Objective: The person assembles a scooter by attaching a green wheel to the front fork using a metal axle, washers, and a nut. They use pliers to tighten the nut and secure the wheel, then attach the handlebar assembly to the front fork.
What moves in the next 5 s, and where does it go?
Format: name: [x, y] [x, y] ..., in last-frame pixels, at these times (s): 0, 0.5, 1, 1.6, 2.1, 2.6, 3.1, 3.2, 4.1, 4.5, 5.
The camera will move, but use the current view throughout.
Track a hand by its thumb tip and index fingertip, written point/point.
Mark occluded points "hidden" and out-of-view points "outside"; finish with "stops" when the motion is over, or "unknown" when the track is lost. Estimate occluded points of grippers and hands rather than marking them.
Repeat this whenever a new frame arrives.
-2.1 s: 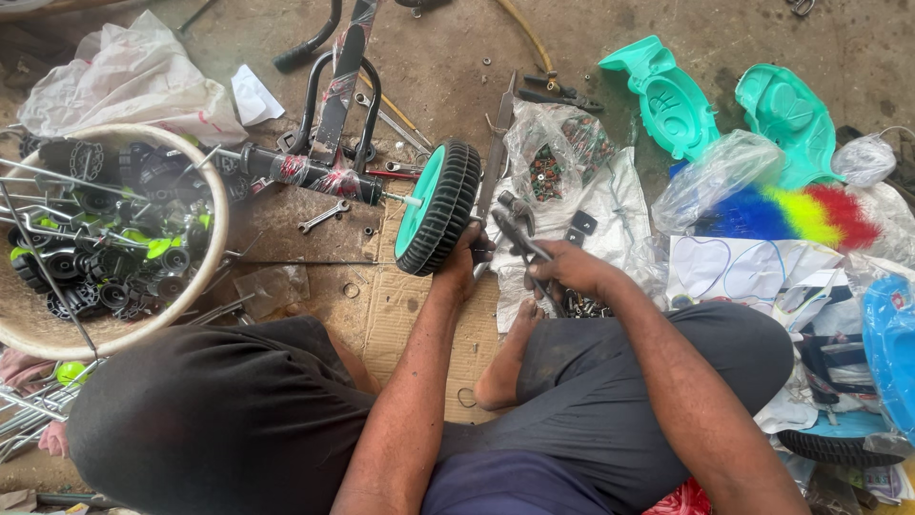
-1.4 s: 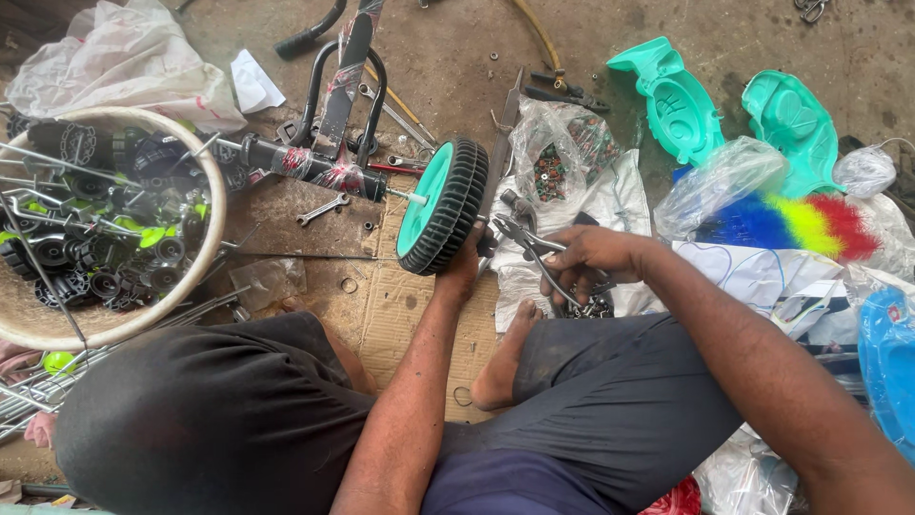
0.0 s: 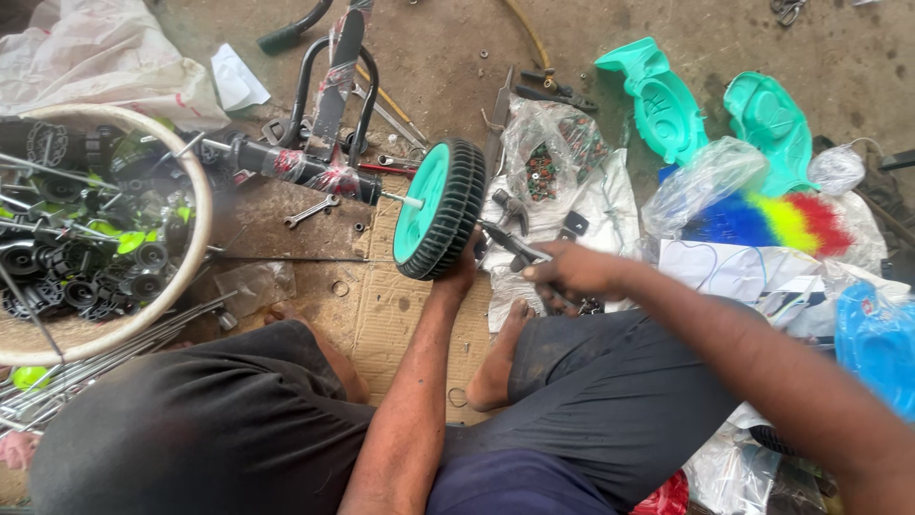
metal pliers: [515, 248] [511, 263] [513, 265] [514, 263] [499, 275] [505, 268] [511, 261] [531, 243] [528, 232] [514, 230] [511, 230]
black scooter frame with green wheels: [332, 100] [332, 102] [334, 95] [337, 92] [333, 91] [341, 86] [325, 75] stops
left hand: [480, 226]/[483, 241] [484, 219]/[481, 229] [490, 224]/[490, 232] [504, 213]/[490, 233] [487, 204]/[481, 225] [489, 213]/[486, 221] [464, 219]/[467, 206] [466, 218]/[469, 206] [472, 218]/[473, 211] stops
right hand: [524, 275]/[515, 274] [520, 299]/[503, 284] [518, 300]/[511, 291] [523, 300]/[512, 285] [504, 307]/[510, 275] [445, 281]/[458, 264] [502, 279]/[501, 277] [526, 271]/[522, 258] [535, 264]/[534, 218] [535, 259]/[522, 217] [531, 257]/[519, 217]

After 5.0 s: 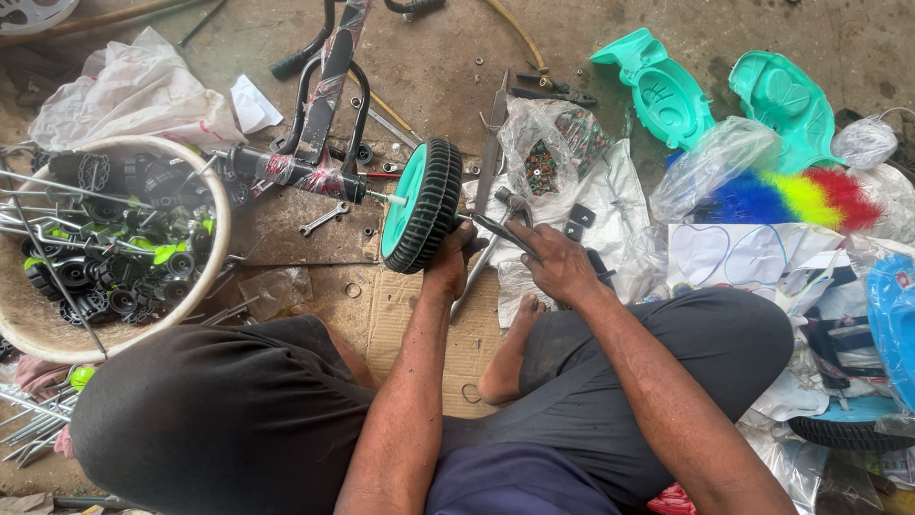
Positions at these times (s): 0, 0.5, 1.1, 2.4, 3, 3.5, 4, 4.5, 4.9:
metal pliers: [503, 233] [504, 233] [516, 230] [515, 232] [500, 239] [500, 238] [495, 236] [499, 227] [539, 216]
right hand: [525, 258]/[510, 220] [518, 255]/[509, 226] [531, 262]/[518, 221] [537, 258]/[519, 223] [521, 262]/[511, 228] [517, 262]/[507, 229] [530, 259]/[507, 223] [530, 239]/[517, 209] [523, 243]/[537, 216]

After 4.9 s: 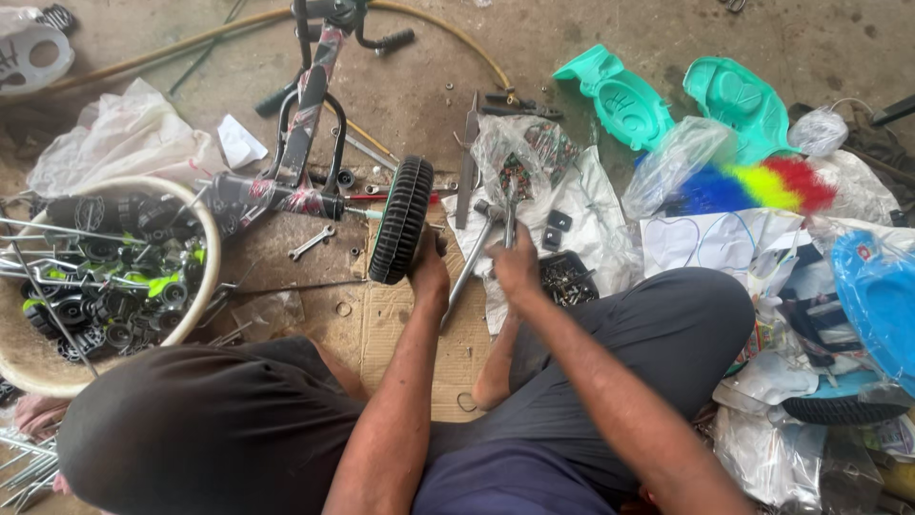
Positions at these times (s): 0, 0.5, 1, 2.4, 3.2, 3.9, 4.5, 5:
metal pliers: [510, 222] [469, 254] [427, 255] [426, 317] stops
black scooter frame with green wheels: [303, 129] [328, 130] [304, 129] [305, 139] [298, 123] [394, 117] [430, 125] [432, 133]
left hand: [429, 226]/[442, 238] [343, 206]/[358, 216] [195, 165]/[218, 166] [175, 177]/[196, 169] [167, 177]/[194, 173] [316, 117]/[337, 124] [396, 163]/[389, 175] [415, 198]/[409, 195]
right hand: [492, 246]/[505, 220] [454, 264]/[472, 237] [415, 281]/[423, 230] [477, 211]/[459, 218] [428, 160]/[393, 178] [498, 188]/[489, 201] [468, 235]/[467, 235] [439, 200]/[438, 197]

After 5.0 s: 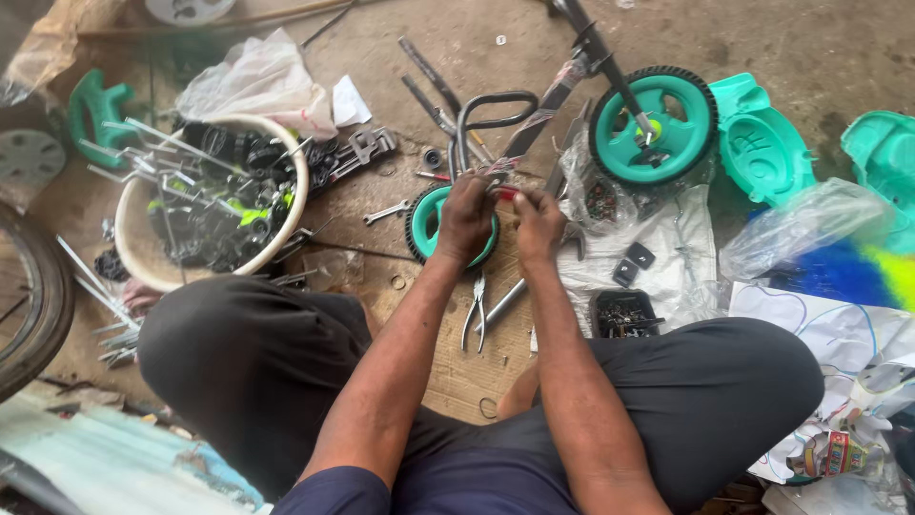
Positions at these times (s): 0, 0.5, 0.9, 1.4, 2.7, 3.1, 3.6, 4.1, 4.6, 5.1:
black scooter frame with green wheels: [532, 129] [513, 130] [516, 128] [500, 95] [527, 84] [525, 98] [520, 109] [509, 100] [517, 100] [506, 125]
steel pipe wrench: [357, 152] [357, 152] [357, 152] [372, 130] hidden hidden hidden hidden hidden hidden
small black plastic spacer: hidden hidden hidden hidden hidden [370, 186] [456, 192] [432, 155] [448, 167] [467, 182]
left hand: [494, 190]/[489, 186] [501, 194]/[495, 180] [449, 172]/[453, 162] [363, 143]/[350, 112] [427, 211]/[426, 197] [385, 184]/[378, 182] [470, 195]/[458, 169] [452, 160]/[437, 129] [457, 176]/[455, 135] [465, 160]/[468, 148]
right hand: [520, 198]/[519, 195] [527, 148]/[529, 136] [497, 187]/[498, 175] [470, 168]/[473, 163] [512, 129]/[519, 125] [486, 163]/[490, 153] [466, 166]/[470, 159] [430, 161]/[439, 145] [437, 177]/[452, 152] [456, 178]/[457, 173]

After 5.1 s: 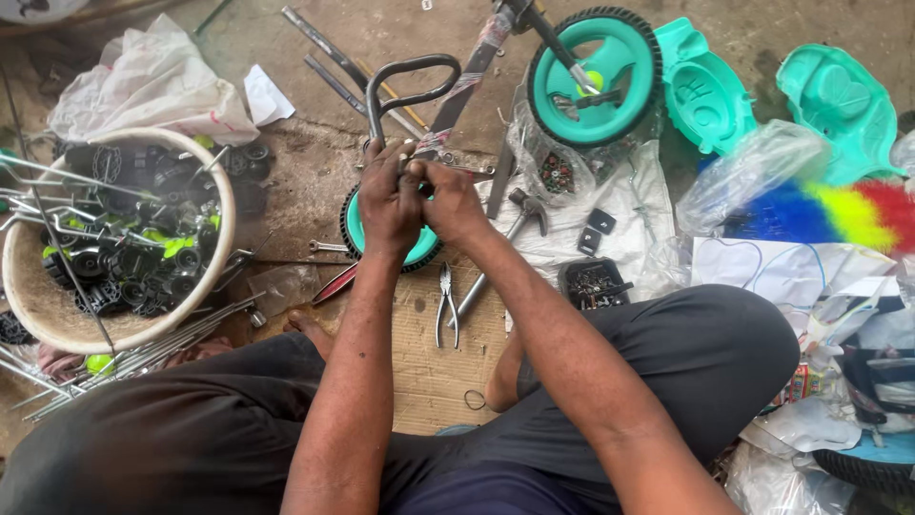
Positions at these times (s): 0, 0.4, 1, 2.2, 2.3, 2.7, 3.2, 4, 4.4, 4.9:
black scooter frame with green wheels: [452, 109] [463, 105] [461, 101] [458, 101] [460, 102] [451, 98] [417, 92] [459, 92] stops
clear plastic bag of nuts and washers: [555, 166] [564, 161] [548, 161] [542, 165] [544, 166] [550, 164] [568, 160] [577, 173] stops
left hand: [412, 161]/[413, 145] [420, 163]/[416, 150] [425, 165]/[426, 156] [436, 164]/[433, 156] [442, 165]/[433, 158] [410, 154]/[411, 154] [342, 137]/[354, 135] [418, 148]/[418, 148] stops
right hand: [408, 179]/[407, 172] [572, 189]/[568, 172] [559, 190]/[564, 166] [554, 184]/[555, 174] [553, 187]/[552, 176] [531, 201]/[548, 183] [547, 198]/[562, 178] [597, 193]/[616, 173] [592, 174]/[611, 157] [587, 183]/[592, 172]

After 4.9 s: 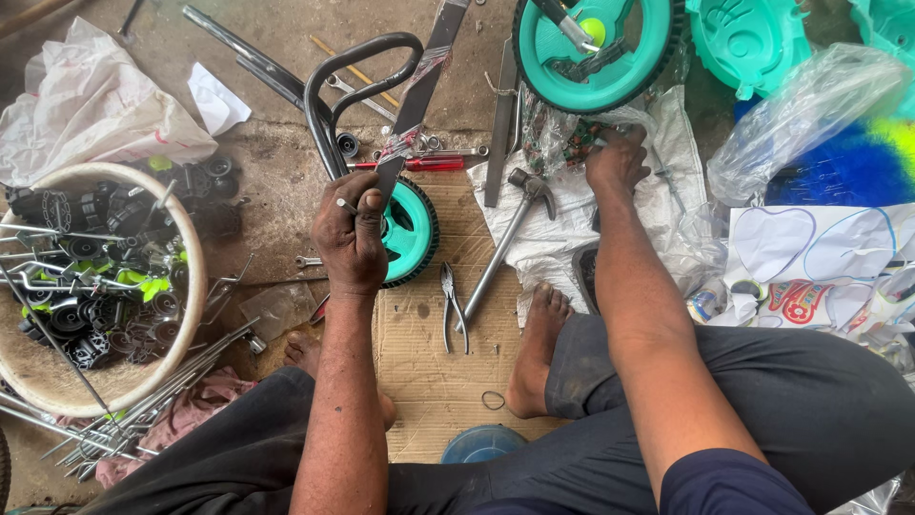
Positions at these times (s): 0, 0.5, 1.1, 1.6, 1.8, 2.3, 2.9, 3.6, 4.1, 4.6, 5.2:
black scooter frame with green wheels: [415, 103] [415, 109] [414, 101] [416, 97] [418, 103] [416, 105] [411, 120] [407, 118] [407, 111] [397, 120] [406, 121]
clear plastic bag of nuts and washers: [576, 140] [584, 141] [556, 148] [556, 147] [564, 147] [564, 147] [552, 158] [549, 211] stops
left hand: [375, 191]/[377, 180] [378, 194]/[377, 181] [371, 192]/[372, 180] [374, 193]/[375, 181] [376, 192]/[376, 180] [379, 192]/[377, 178] [381, 199]/[379, 186] [382, 199]/[382, 189] [401, 201]/[385, 182] [404, 205]/[378, 184] [408, 212]/[390, 194]
right hand: [596, 155]/[600, 140] [613, 143]/[609, 134] [562, 153]/[558, 142] [554, 174]/[563, 156] [532, 170]/[536, 148] [530, 177]/[527, 160] [581, 139]/[574, 120] [607, 125]/[610, 101] [363, 199]/[364, 168] [398, 217]/[384, 172] [393, 203]/[377, 184]

